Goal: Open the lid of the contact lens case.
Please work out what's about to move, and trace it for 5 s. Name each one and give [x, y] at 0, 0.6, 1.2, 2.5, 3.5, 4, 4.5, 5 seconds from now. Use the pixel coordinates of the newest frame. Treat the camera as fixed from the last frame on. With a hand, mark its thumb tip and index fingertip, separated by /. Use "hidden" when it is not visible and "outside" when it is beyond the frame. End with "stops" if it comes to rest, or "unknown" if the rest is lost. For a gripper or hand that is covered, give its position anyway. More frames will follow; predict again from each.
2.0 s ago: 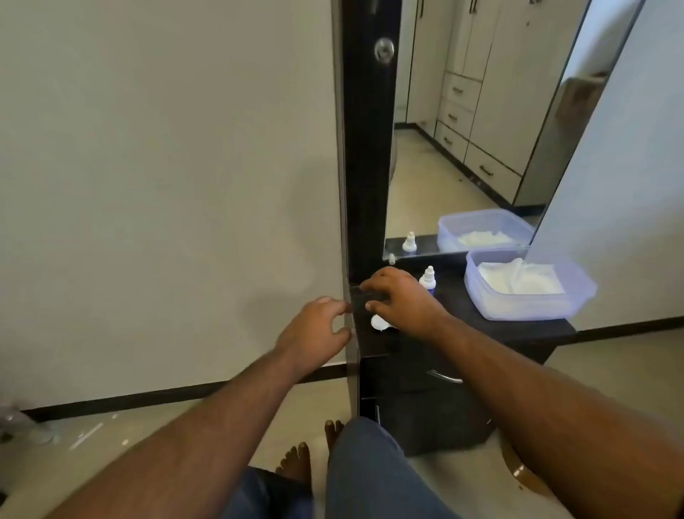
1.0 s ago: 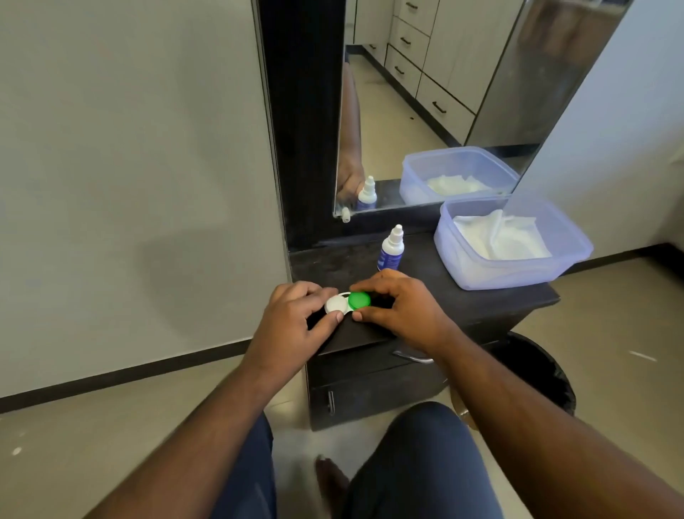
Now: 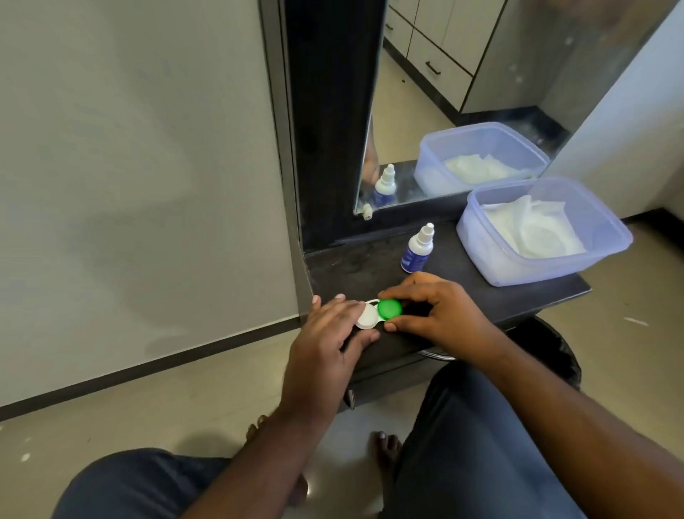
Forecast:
clear lens case lid: [366, 316] [368, 317] [367, 317] [355, 276] stops
left hand: [377, 335]/[361, 303] [374, 335]/[360, 311] [373, 333]/[363, 297] [376, 330]/[371, 298] [376, 328]/[368, 304] [377, 329]/[365, 309] [379, 330]/[366, 311] [379, 332]/[365, 317]
right hand: [385, 326]/[375, 292] [388, 325]/[377, 291] [386, 325]/[377, 290] [386, 326]/[378, 292] [387, 323]/[374, 298] [381, 316]/[391, 297] [380, 319]/[383, 296] [377, 311]/[381, 290]

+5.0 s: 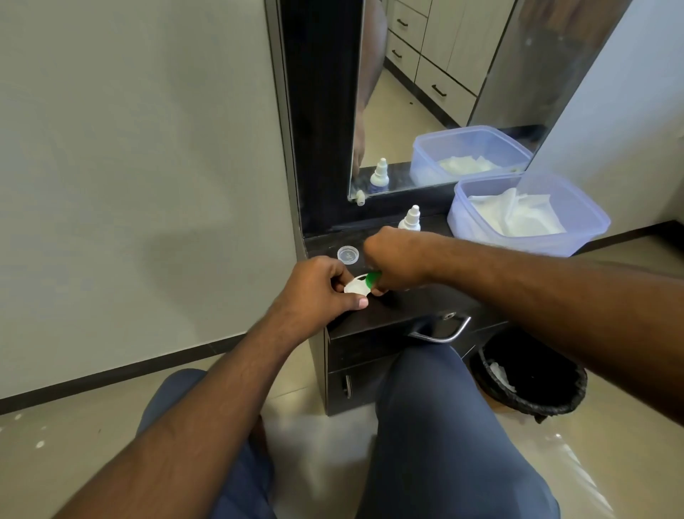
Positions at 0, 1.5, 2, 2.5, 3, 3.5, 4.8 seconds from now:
white contact lens case: [364, 286] [364, 285] [363, 284] [365, 291] [367, 297] [367, 297] [376, 296]
green lens case lid: [373, 280] [375, 280] [374, 281] [378, 289] [379, 294] [379, 294] [371, 287]
left hand: [367, 303]/[356, 290] [367, 302]/[356, 285] [361, 298]/[357, 277] [362, 308]/[357, 291] [363, 311]/[360, 291] [363, 308]/[365, 283] [364, 285]/[390, 273]
right hand: [367, 285]/[371, 267] [368, 287]/[380, 281] [370, 289]/[375, 281] [370, 297]/[369, 283] [376, 308]/[382, 295] [379, 305]/[382, 292] [374, 310]/[378, 292]

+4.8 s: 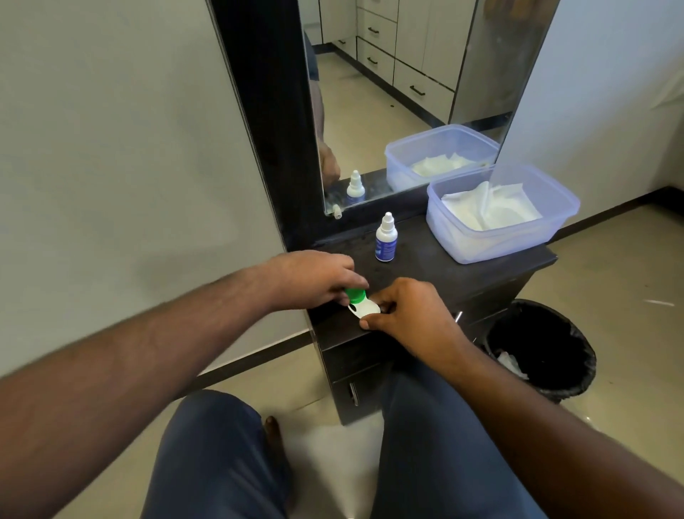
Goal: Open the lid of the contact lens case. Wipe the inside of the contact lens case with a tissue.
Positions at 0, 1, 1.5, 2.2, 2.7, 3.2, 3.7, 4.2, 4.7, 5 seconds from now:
white contact lens case: [361, 304] [360, 304] [356, 303] [353, 301] [353, 301] [352, 302] [353, 303] [353, 304] [385, 300] [504, 288]
green lens case lid: [356, 295] [359, 291] [357, 291] [363, 295] [364, 293] [366, 282] [362, 269] stops
left hand: [349, 295]/[373, 280] [358, 298]/[363, 283] [376, 324]/[341, 307] [346, 315]/[350, 292] [346, 315]/[347, 289] [348, 316]/[350, 294] [346, 318]/[349, 292] [345, 319]/[348, 294] [375, 317]/[382, 288] [468, 308]/[469, 274]
right hand: [360, 318]/[363, 300] [352, 323]/[363, 309] [366, 296]/[357, 274] [363, 313]/[351, 282] [376, 306]/[352, 275] [371, 295]/[356, 272] [367, 255]/[368, 268] [389, 279]/[382, 262] [393, 315]/[384, 282] [509, 304]/[509, 277]

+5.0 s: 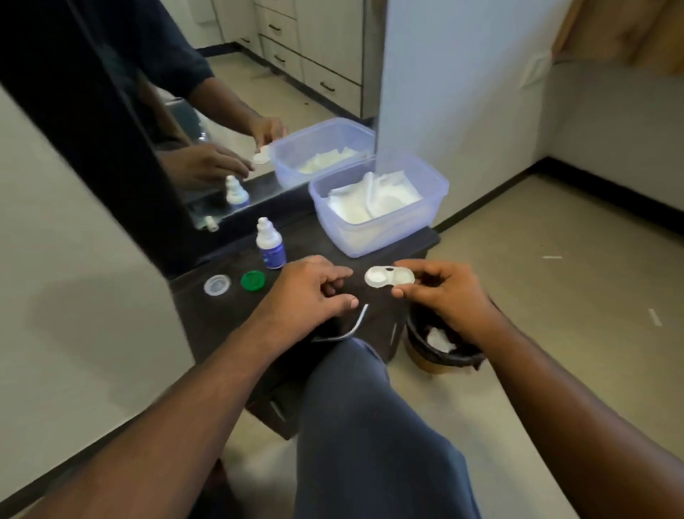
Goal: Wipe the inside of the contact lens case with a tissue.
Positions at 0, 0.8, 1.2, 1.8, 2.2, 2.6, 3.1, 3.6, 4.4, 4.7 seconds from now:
white contact lens case: [389, 277] [490, 282] [488, 285] [477, 278] [468, 272] [456, 265] [337, 283] [321, 284] [287, 309] [248, 316]
white tissue: [376, 196] [376, 196] [376, 196] [376, 196] [376, 196] [376, 196] [376, 196] [367, 197] [351, 207] [278, 298]
left hand: [356, 303]/[355, 269] [461, 248]/[466, 237] [456, 246]/[454, 249] [461, 240]/[457, 237] [469, 235]/[465, 219] [434, 246]/[438, 248] [331, 274]/[331, 278] [314, 277]/[308, 286] [282, 301]/[273, 315] [242, 309]/[234, 320]
right hand: [394, 292]/[393, 265] [490, 289]/[491, 276] [489, 288]/[482, 284] [475, 278]/[466, 272] [471, 279]/[462, 274] [464, 277]/[458, 257] [351, 296]/[339, 267] [359, 200]/[371, 193] [337, 179]/[331, 178] [268, 305]/[267, 285]

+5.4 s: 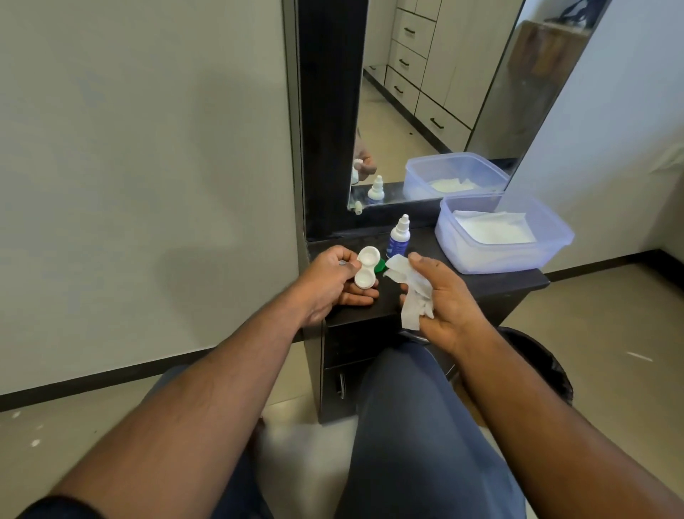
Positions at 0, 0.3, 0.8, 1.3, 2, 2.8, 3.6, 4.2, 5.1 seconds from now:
white contact lens case: [367, 268] [363, 275] [371, 278] [373, 279] [375, 280] [370, 285] stops
white tissue: [411, 288] [384, 279] [374, 286] [372, 285] [371, 285] [370, 281] [372, 284] [369, 286] [389, 293]
left hand: [358, 261]/[364, 262] [363, 270]/[364, 266] [369, 275]/[375, 278] [371, 278]/[375, 283] [369, 280]/[370, 286] stops
right hand: [403, 261]/[402, 262] [376, 274]/[376, 257] [392, 307]/[373, 286] [392, 308]/[383, 296] [377, 316]/[376, 298] [391, 306]/[373, 290] [384, 307]/[385, 302] [377, 326]/[374, 303] [391, 291]/[378, 276]

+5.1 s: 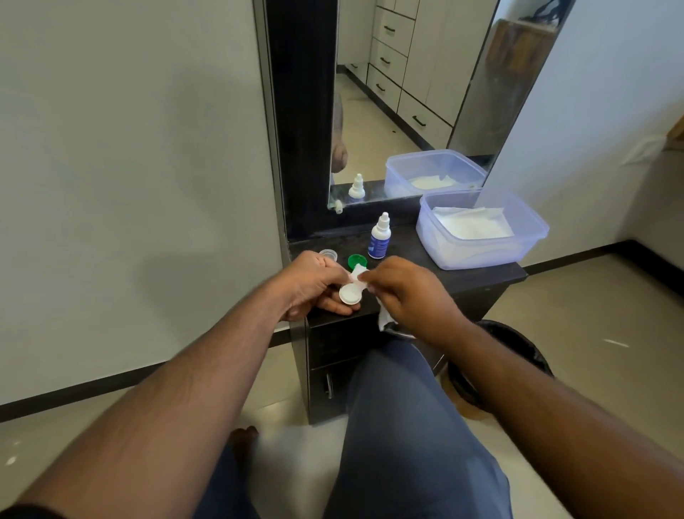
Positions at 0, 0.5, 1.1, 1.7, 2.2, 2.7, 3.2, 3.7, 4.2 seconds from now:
white tissue: [372, 291] [367, 299] [362, 307] [376, 298] [381, 314] [386, 329] [373, 309] [371, 289] [367, 301]
left hand: [352, 284]/[356, 287] [358, 288]/[359, 297] [352, 287]/[353, 290] [355, 284]/[358, 288] [356, 285]/[359, 290] [354, 286]/[355, 289] [356, 289]/[357, 293] [359, 292]/[361, 295] [361, 293]/[362, 300]
right hand: [373, 289]/[360, 274] [374, 293]/[358, 289] [353, 289]/[344, 287] [355, 283]/[349, 272] [377, 292]/[363, 287] [377, 307]/[370, 299] [364, 283]/[355, 286] [398, 297]/[375, 284] [398, 292]/[377, 291]

